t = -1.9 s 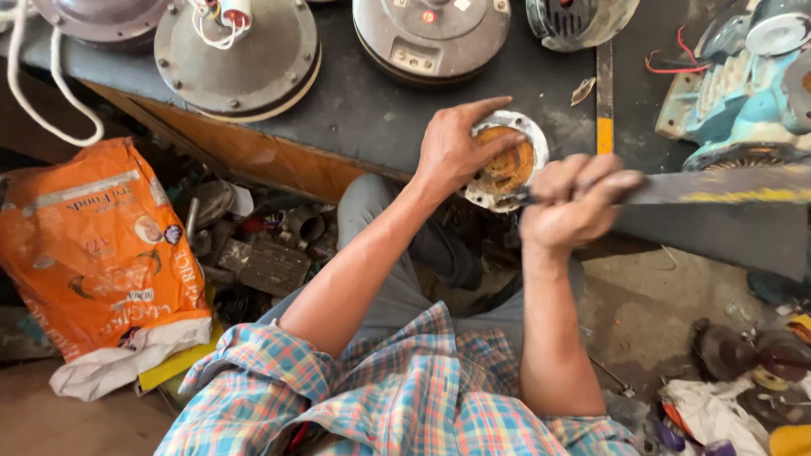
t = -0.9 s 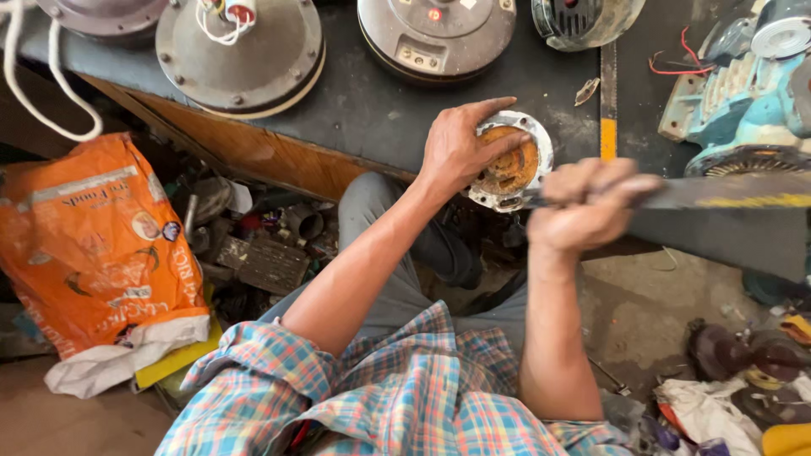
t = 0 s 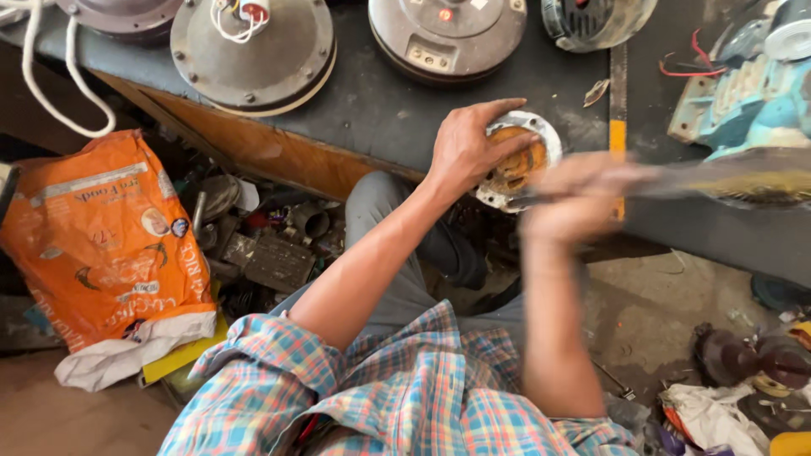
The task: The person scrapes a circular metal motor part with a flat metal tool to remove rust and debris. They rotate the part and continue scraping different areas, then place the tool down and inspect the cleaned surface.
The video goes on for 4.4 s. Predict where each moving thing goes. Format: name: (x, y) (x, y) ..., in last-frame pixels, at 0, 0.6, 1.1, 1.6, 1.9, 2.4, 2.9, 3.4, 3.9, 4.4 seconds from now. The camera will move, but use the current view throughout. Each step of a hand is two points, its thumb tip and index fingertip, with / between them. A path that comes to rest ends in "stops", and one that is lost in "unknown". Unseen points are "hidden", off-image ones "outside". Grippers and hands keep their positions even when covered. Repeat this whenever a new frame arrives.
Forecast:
wide dark hacksaw blade: (703, 177) (718, 178) (727, 171) (662, 68) (641, 70) (653, 72) (690, 89) (707, 102) (704, 114) (709, 115)
left hand: (532, 139)/(519, 102) (534, 140)/(518, 104) (522, 140)/(521, 88) (519, 205)/(524, 70) (524, 203)/(519, 61) (532, 201)/(530, 57) (531, 196)/(523, 58) (535, 204)/(529, 67) (538, 209)/(531, 71) (541, 204)/(535, 70)
right hand: (649, 179)/(589, 185) (703, 183)/(642, 178) (692, 195)/(647, 162) (646, 146)/(574, 91) (641, 119)/(576, 150) (633, 130)/(581, 140) (674, 127)/(603, 138) (678, 131)/(609, 145) (677, 144)/(614, 152) (678, 145)/(613, 154)

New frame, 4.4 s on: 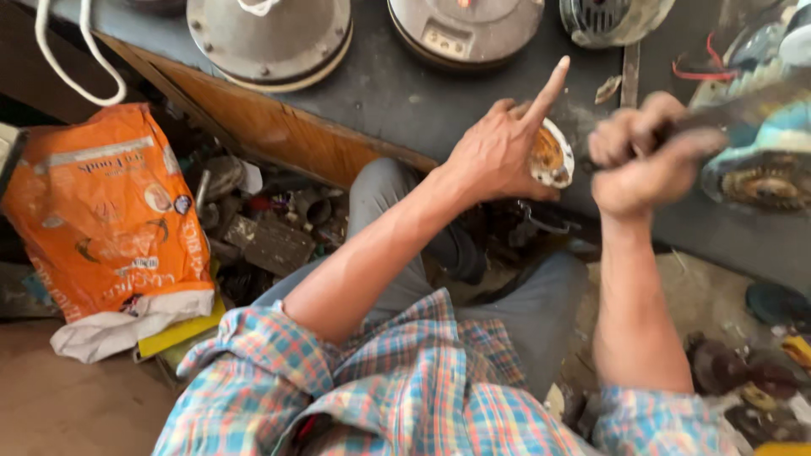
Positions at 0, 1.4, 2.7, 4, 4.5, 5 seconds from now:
round rusty metal pump cover: (545, 152) (551, 150) (553, 156) (563, 162) stops
wide dark hacksaw blade: (735, 108) (750, 111) (751, 122) (759, 118) (755, 127) (761, 151)
left hand: (553, 196)/(556, 56) (553, 195)/(565, 52) (559, 202)/(572, 59) (565, 209)/(579, 63) (566, 206)/(582, 60) (561, 208)/(575, 67)
right hand: (701, 138)/(631, 147) (731, 128)/(646, 139) (730, 153)/(649, 156) (719, 162)/(649, 161) (750, 172)/(658, 171) (742, 173)/(653, 168)

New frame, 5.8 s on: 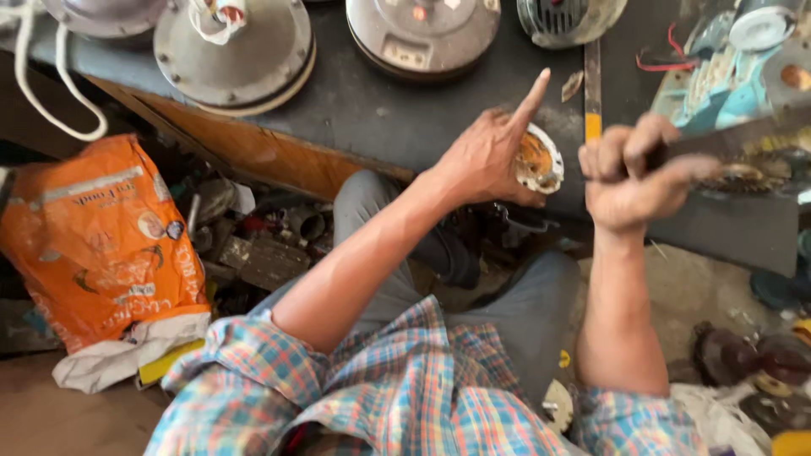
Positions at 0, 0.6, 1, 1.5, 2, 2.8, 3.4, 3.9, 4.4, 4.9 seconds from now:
round rusty metal pump cover: (535, 158) (537, 159) (536, 156) (537, 168) (535, 182) (537, 172) (535, 157) (537, 164) (539, 173) (541, 175)
wide dark hacksaw blade: (735, 137) (717, 124) (671, 67) (586, 90) (598, 100) stops
thin white gasket scrap: hidden hidden hidden hidden (568, 191) (577, 163) (578, 137) (575, 113) (575, 106) (590, 101)
left hand: (539, 205)/(538, 66) (540, 207)/(542, 70) (541, 209)/(534, 85) (542, 214)/(530, 92) (540, 225)/(530, 107) (540, 218)/(532, 96) (541, 210)/(531, 89) (543, 218)/(535, 104) (540, 228)/(530, 106) (541, 228)/(530, 106)
right hand: (696, 162)/(622, 164) (702, 148)/(631, 154) (641, 99)/(624, 117) (583, 168)/(592, 150) (571, 186)/(580, 180) (589, 152)/(594, 155) (590, 137)/(600, 136) (587, 111)/(596, 111) (587, 87)/(597, 89) (612, 92)/(612, 77)

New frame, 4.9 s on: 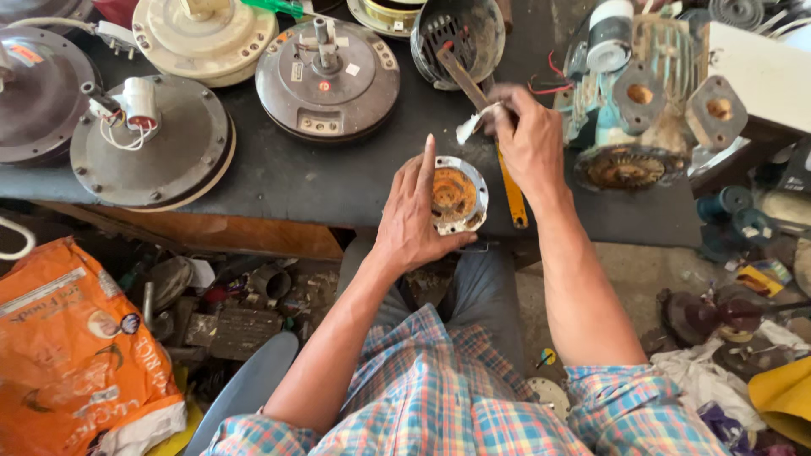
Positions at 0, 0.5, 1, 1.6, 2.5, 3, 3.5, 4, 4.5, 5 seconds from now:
thin white gasket scrap: (474, 123) (452, 149) (452, 149) (452, 149) (452, 149) hidden hidden hidden hidden hidden
white gasket piece with holes: hidden (453, 224) (453, 224) (450, 225) (436, 236) (431, 209) (497, 109) (533, 258) hidden hidden
left hand: (468, 240)/(424, 138) (469, 226)/(410, 141) (456, 238)/(412, 141) (454, 239)/(411, 141) (449, 230)/(407, 143) (454, 231)/(398, 142) (458, 239)/(395, 141) (447, 236)/(403, 138) (419, 192)/(400, 131) (416, 206)/(391, 136)
right hand: (495, 107)/(492, 94) (470, 217)/(470, 200) (465, 220)/(472, 212) (458, 226)/(470, 221) (442, 242)/(448, 239) (439, 200)/(436, 202) (536, 103)/(528, 97) (551, 247)/(554, 241) (494, 246)/(492, 225) (450, 244)/(455, 231)

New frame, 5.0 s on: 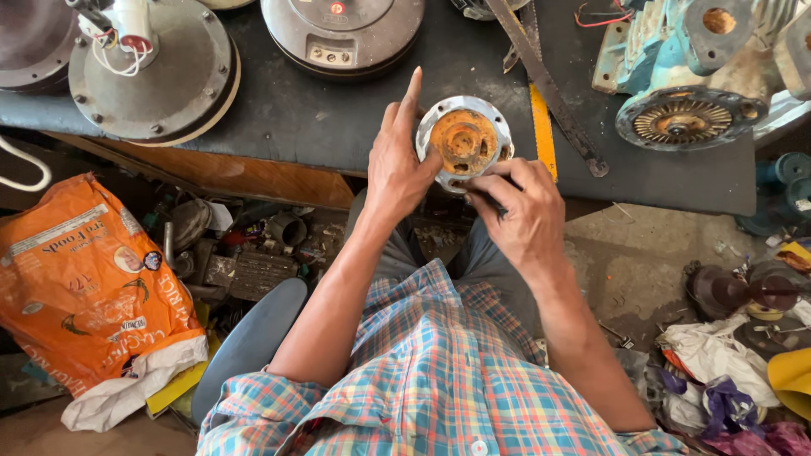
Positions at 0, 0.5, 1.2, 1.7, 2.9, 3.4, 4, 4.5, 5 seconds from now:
round rusty metal pump cover: (464, 143) (458, 144) (453, 151) stops
wide dark hacksaw blade: (540, 79) (540, 79) (533, 70) (536, 62) (660, 124) (643, 78) (627, 67) (597, 93) (542, 40)
left hand: (434, 153)/(411, 68) (433, 162)/(411, 83) (426, 161)/(382, 101) (438, 167)/(409, 122) (447, 173)/(403, 122) (452, 173)/(403, 123) (454, 177)/(403, 130) (457, 178)/(406, 131) (456, 173)/(401, 123)
right hand: (468, 196)/(475, 182) (482, 198)/(475, 172) (570, 153)/(572, 119) (561, 155)/(572, 135) (525, 143)/(542, 143) (554, 127)/(552, 111) (570, 141)/(536, 145) (556, 138)/(535, 136) (545, 134)/(512, 144)

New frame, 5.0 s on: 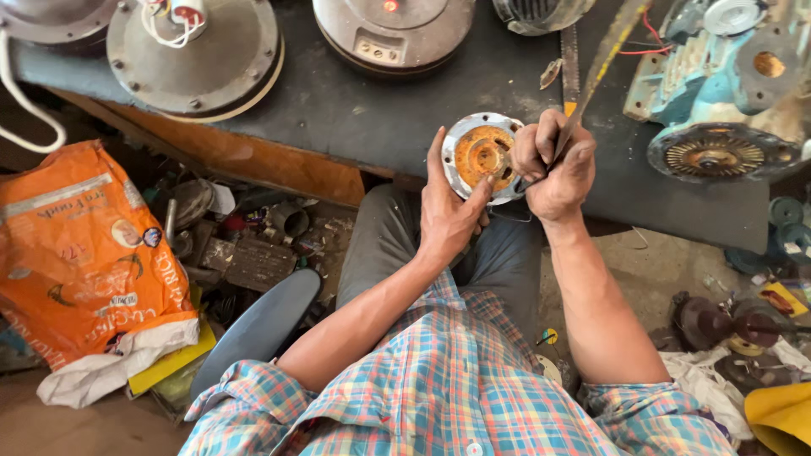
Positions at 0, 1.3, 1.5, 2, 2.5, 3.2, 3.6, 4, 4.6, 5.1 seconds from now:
wide dark hacksaw blade: (601, 63) (673, 105) (621, 123) (668, 91) (682, 103) (677, 162) (670, 159) (678, 155) (686, 139) (678, 158)
left hand: (490, 181)/(441, 126) (491, 180)/(440, 127) (491, 183)/(440, 130) (494, 181)/(441, 127) (492, 185)/(442, 130) (489, 179)/(440, 131) (491, 181)/(439, 134) (494, 206)/(430, 139) (485, 217)/(500, 101) (497, 215)/(489, 100)
right hand: (597, 152)/(553, 159) (619, 165)/(579, 168) (608, 158)/(574, 174) (610, 159)/(575, 173) (681, 136)/(604, 169) (655, 194)/(582, 195) (642, 194)/(572, 197) (645, 191)/(578, 192) (639, 163)/(581, 185) (640, 173)/(579, 185)

